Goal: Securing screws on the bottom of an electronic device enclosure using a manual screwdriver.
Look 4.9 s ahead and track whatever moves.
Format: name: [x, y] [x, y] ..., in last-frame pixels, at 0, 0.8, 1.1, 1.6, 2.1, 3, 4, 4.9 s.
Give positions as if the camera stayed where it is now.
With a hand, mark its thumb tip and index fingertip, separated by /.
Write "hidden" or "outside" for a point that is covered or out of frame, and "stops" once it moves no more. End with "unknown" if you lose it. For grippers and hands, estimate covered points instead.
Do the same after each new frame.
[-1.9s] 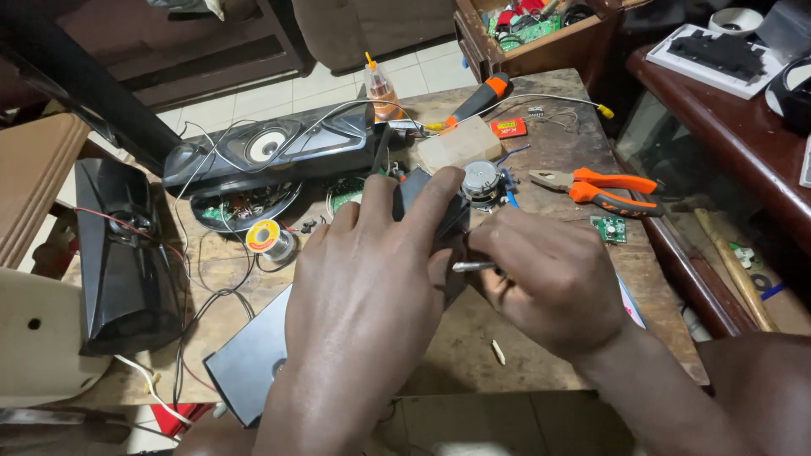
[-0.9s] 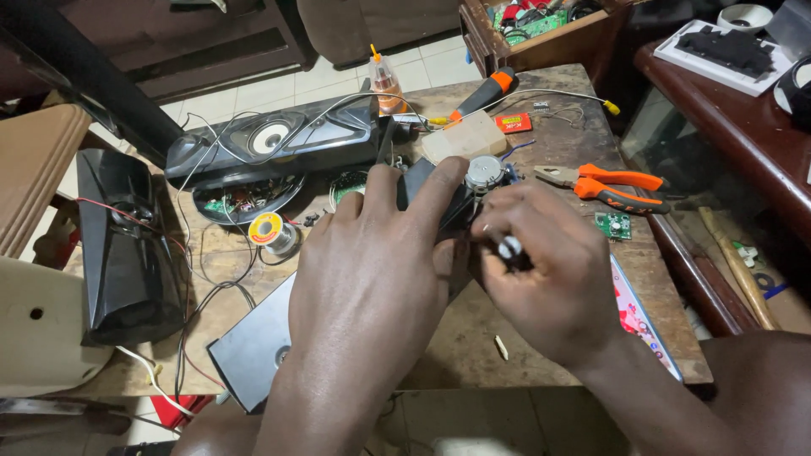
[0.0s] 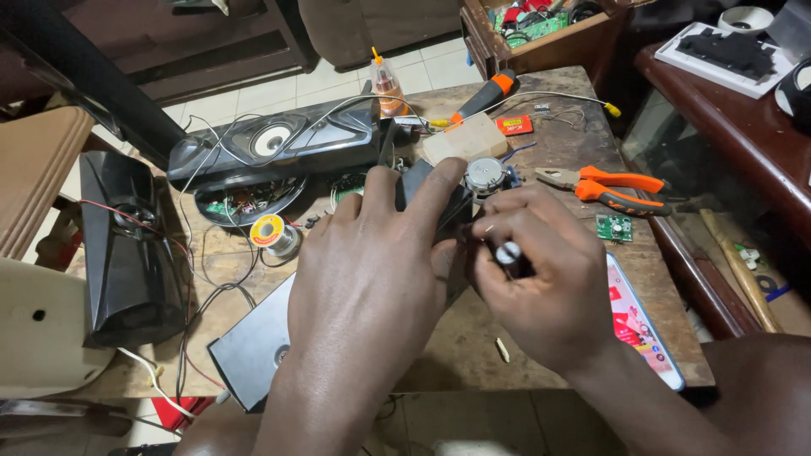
black rectangular metal device enclosure: [340, 284] [338, 283] [337, 279] [362, 285] [361, 282] [384, 288] [396, 247] [405, 230]
black-handled screwdriver: [511, 257] [522, 252] [504, 246] [517, 228] [515, 220] [521, 238] [500, 237] [485, 250]
left hand: [445, 252]/[447, 160] [444, 245]/[441, 157] [442, 241]/[441, 159] [430, 241]/[424, 168] [436, 240]/[444, 186] [459, 253]/[416, 187] [431, 237]/[400, 168] [435, 221]/[400, 170]
right hand: [481, 253]/[481, 235] [487, 254]/[485, 239] [490, 250]/[497, 252] [462, 244]/[464, 194] [465, 230]/[469, 206] [468, 256]/[471, 217] [443, 242]/[459, 202] [458, 247]/[452, 212]

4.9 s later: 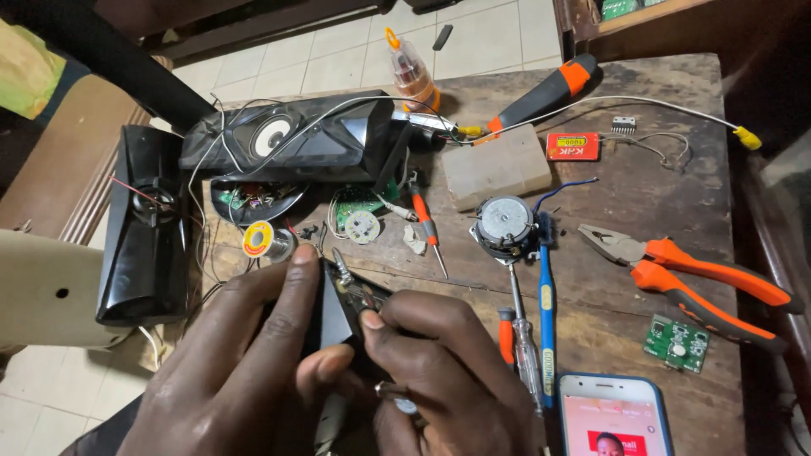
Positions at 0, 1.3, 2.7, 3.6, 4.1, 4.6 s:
black rectangular metal device enclosure: [285, 374] [309, 349] [268, 376] [216, 388] [237, 368] [249, 383]
black-handled screwdriver: [405, 405] [476, 357] [474, 418] [431, 424] [431, 400] [465, 392]
left hand: [347, 348]/[313, 268] [369, 390]/[349, 261] [373, 243]/[342, 304] [292, 415]/[257, 322] [266, 418]/[250, 322] [289, 403]/[245, 336]
right hand: [380, 381]/[362, 347] [414, 379]/[404, 342] [386, 400]/[405, 374] [373, 399]/[362, 371] [398, 401]/[349, 332] [412, 390]/[377, 350]

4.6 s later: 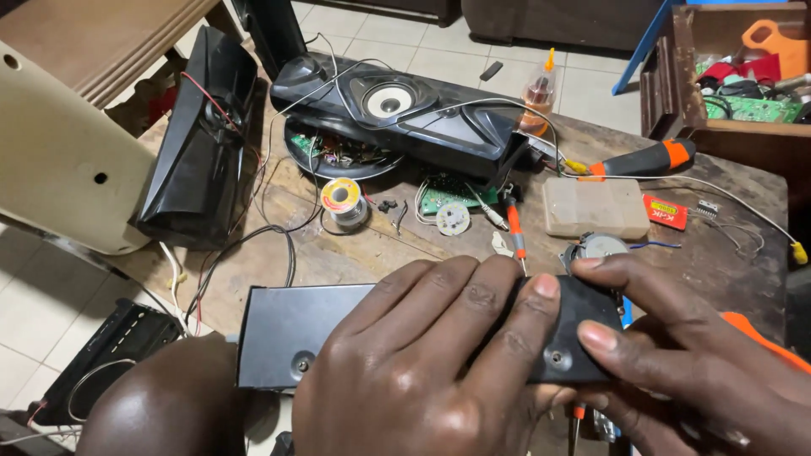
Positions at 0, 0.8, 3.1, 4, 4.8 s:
black rectangular metal device enclosure: [431, 333] [442, 344] [421, 420] [455, 412] [468, 408]
black-handled screwdriver: [716, 393] [768, 393] hidden hidden hidden
left hand: [567, 364]/[541, 285] [546, 372]/[547, 288] [586, 449]/[549, 368] [542, 408]/[524, 431] [545, 410]/[519, 449]
right hand: [591, 380]/[593, 334] [628, 389]/[639, 336] outside outside/[647, 443] outside

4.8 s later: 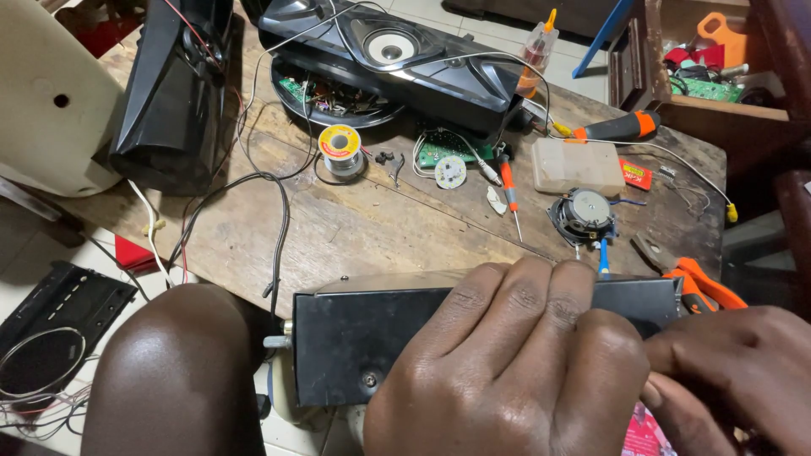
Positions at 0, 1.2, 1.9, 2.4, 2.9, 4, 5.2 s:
black rectangular metal device enclosure: [487, 339] [490, 331] [486, 333] [488, 323] [504, 345] [509, 366] [512, 366]
black-handled screwdriver: hidden hidden [786, 383] [771, 351] [784, 371] [768, 392] [772, 389]
left hand: [605, 315]/[593, 345] [598, 310]/[587, 352] [599, 312]/[586, 339] [614, 324]/[597, 340] [628, 353]/[611, 366] [634, 368]/[631, 373] [640, 364]/[643, 370]
right hand: [641, 391]/[639, 402] [644, 375]/[632, 377] [635, 400]/[640, 332] [799, 386]/[777, 343] outside/[782, 320] outside/[759, 424] [792, 408]/outside

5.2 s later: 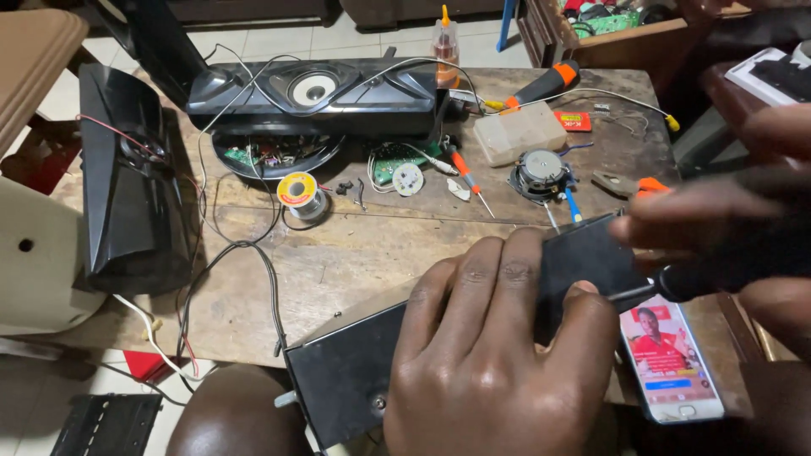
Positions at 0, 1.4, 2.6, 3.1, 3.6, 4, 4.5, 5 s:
black rectangular metal device enclosure: [466, 329] [427, 330] [429, 317] [434, 316] [431, 318] [433, 315] [429, 310] [432, 317]
black-handled screwdriver: [710, 272] [649, 274] [622, 258] [657, 234] [628, 253] [627, 250] [602, 248] [654, 214]
left hand: [572, 289]/[569, 292] [541, 296]/[521, 291] [531, 282]/[515, 283] [538, 285]/[521, 287] [537, 282]/[522, 280] [539, 284]/[520, 280] [537, 277]/[516, 280] [536, 284]/[520, 283]
right hand: [731, 283]/[752, 118] [717, 363]/[652, 274] [683, 273]/[647, 246] [725, 268]/[661, 268] [674, 282]/[679, 246] [649, 240]/[727, 236] [606, 245]/[619, 199] [658, 263]/[678, 198]

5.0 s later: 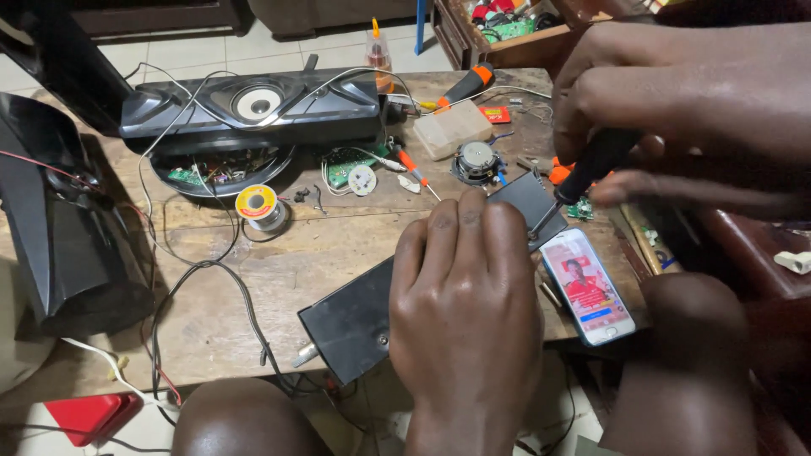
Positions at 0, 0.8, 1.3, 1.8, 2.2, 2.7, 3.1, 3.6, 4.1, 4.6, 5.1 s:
black-handled screwdriver: [587, 171] [577, 175] [590, 162] [578, 160] [587, 160] [593, 166] [588, 161] [569, 165] [574, 166] [591, 159] [565, 194]
left hand: [513, 235]/[502, 235] [513, 237]/[503, 234] [510, 229]/[500, 222] [529, 256]/[501, 225] [527, 250]/[503, 223] [511, 241]/[503, 221] [512, 242]/[504, 227] [508, 241]/[503, 237] [505, 240]/[501, 232] [507, 237]/[502, 233] [506, 246]/[504, 232]
right hand: [595, 208]/[602, 157] [569, 179]/[588, 151] [601, 190]/[577, 161] [554, 180]/[591, 147] [562, 177]/[603, 175] [589, 191]/[612, 168] [572, 180]/[600, 168] [563, 187]/[568, 170] [600, 182]/[581, 177] [582, 198]/[603, 168] [605, 197]/[618, 187]

